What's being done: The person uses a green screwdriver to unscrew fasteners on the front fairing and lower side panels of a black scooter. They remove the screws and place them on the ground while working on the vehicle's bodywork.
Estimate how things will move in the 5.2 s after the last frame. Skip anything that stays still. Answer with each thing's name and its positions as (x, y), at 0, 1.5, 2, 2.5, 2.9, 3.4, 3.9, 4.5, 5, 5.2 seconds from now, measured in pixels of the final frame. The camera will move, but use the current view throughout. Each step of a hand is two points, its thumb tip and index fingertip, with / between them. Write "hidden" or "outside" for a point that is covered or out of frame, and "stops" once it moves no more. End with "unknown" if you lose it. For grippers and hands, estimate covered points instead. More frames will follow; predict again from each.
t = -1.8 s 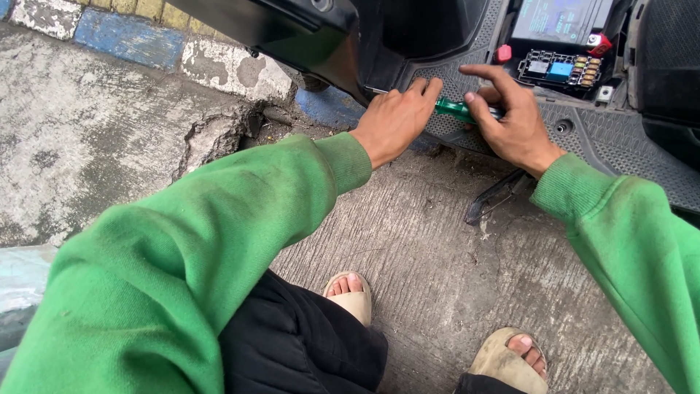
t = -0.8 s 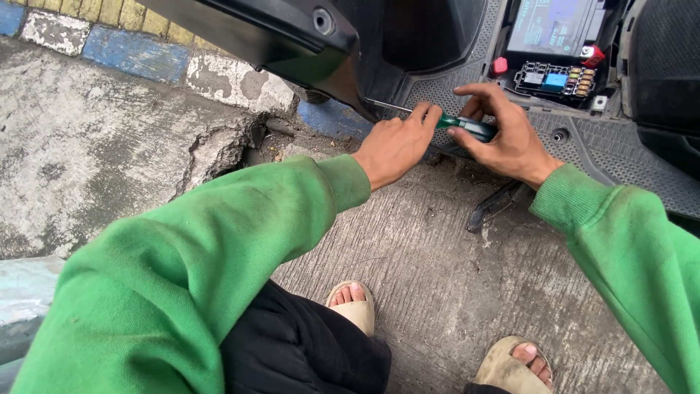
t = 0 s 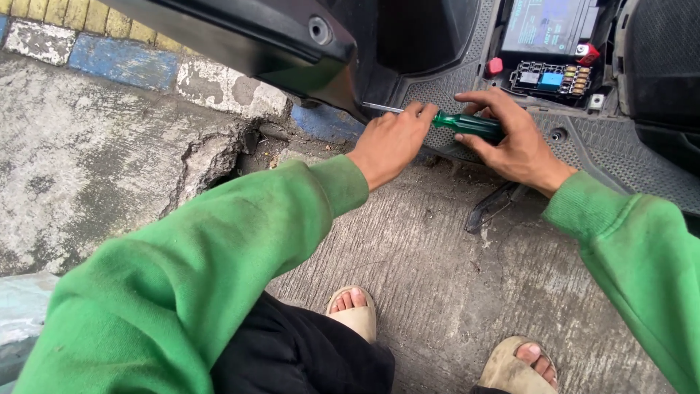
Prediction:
green-handled screwdriver: (437, 119) (436, 127) (441, 113) (440, 110) (444, 110) (443, 113) (448, 106) (445, 113) (444, 107) (440, 113)
left hand: (410, 124)/(428, 106) (411, 126)/(419, 109) (402, 109)/(421, 94) (423, 102)/(425, 101) (420, 112)/(425, 106) (423, 103)/(422, 105) (428, 106)/(428, 106) (425, 115)/(426, 107) (400, 156)/(402, 140) (356, 158)/(357, 168)
right hand: (460, 136)/(457, 91) (454, 140)/(452, 98) (482, 102)/(492, 69) (480, 100)/(486, 70) (467, 125)/(493, 63) (481, 96)/(475, 81) (485, 96)/(484, 70) (499, 94)/(476, 78) (475, 102)/(485, 71) (488, 92)/(473, 75)

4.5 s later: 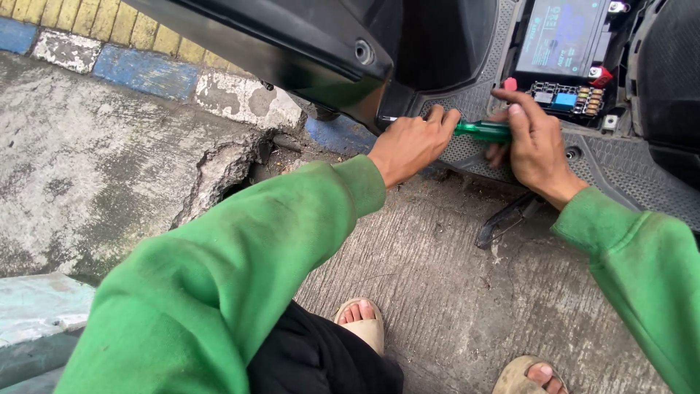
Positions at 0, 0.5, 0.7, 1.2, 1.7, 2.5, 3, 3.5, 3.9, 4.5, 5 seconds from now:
green-handled screwdriver: (459, 127) (459, 120) (455, 127) (457, 120) (456, 127) (452, 133) (452, 140) (445, 140) (443, 149) (441, 152) (434, 153)
left hand: (439, 128)/(441, 121) (413, 168)/(415, 152) (368, 168)/(369, 178) (352, 139)/(384, 100) (377, 123)/(378, 113) (385, 144)/(385, 116) (403, 127)/(379, 134) (401, 123)/(377, 126) (397, 118)/(374, 127) (359, 225)/(354, 229) (385, 188)/(393, 189)
right hand: (514, 110)/(491, 94) (489, 117)/(501, 87) (503, 107)/(488, 90) (482, 124)/(496, 85) (477, 130)/(491, 92) (467, 146)/(472, 116) (464, 157)/(468, 119) (466, 157)/(467, 127) (464, 159)/(465, 138) (460, 157)/(461, 141) (454, 151)/(454, 144)

